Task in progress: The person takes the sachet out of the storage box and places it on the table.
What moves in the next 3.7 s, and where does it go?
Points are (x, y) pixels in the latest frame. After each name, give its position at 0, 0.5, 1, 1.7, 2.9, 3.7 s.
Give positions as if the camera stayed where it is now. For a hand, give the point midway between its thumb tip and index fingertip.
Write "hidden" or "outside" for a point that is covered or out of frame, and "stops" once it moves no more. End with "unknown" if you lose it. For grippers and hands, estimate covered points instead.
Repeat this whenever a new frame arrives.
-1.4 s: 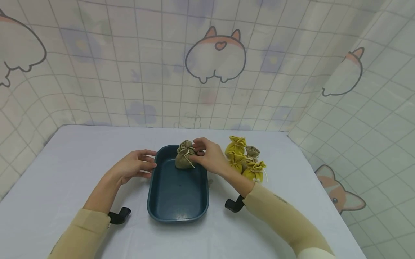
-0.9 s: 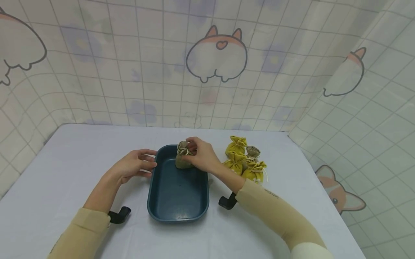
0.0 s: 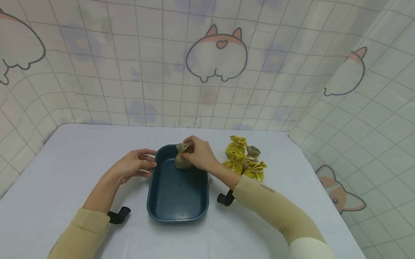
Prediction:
olive-brown drawstring sachet: (184, 158) (184, 158) (185, 157) (199, 154) (225, 172) (234, 186)
right hand: (183, 148) (185, 148) (188, 145) (202, 141) (230, 159) (237, 171)

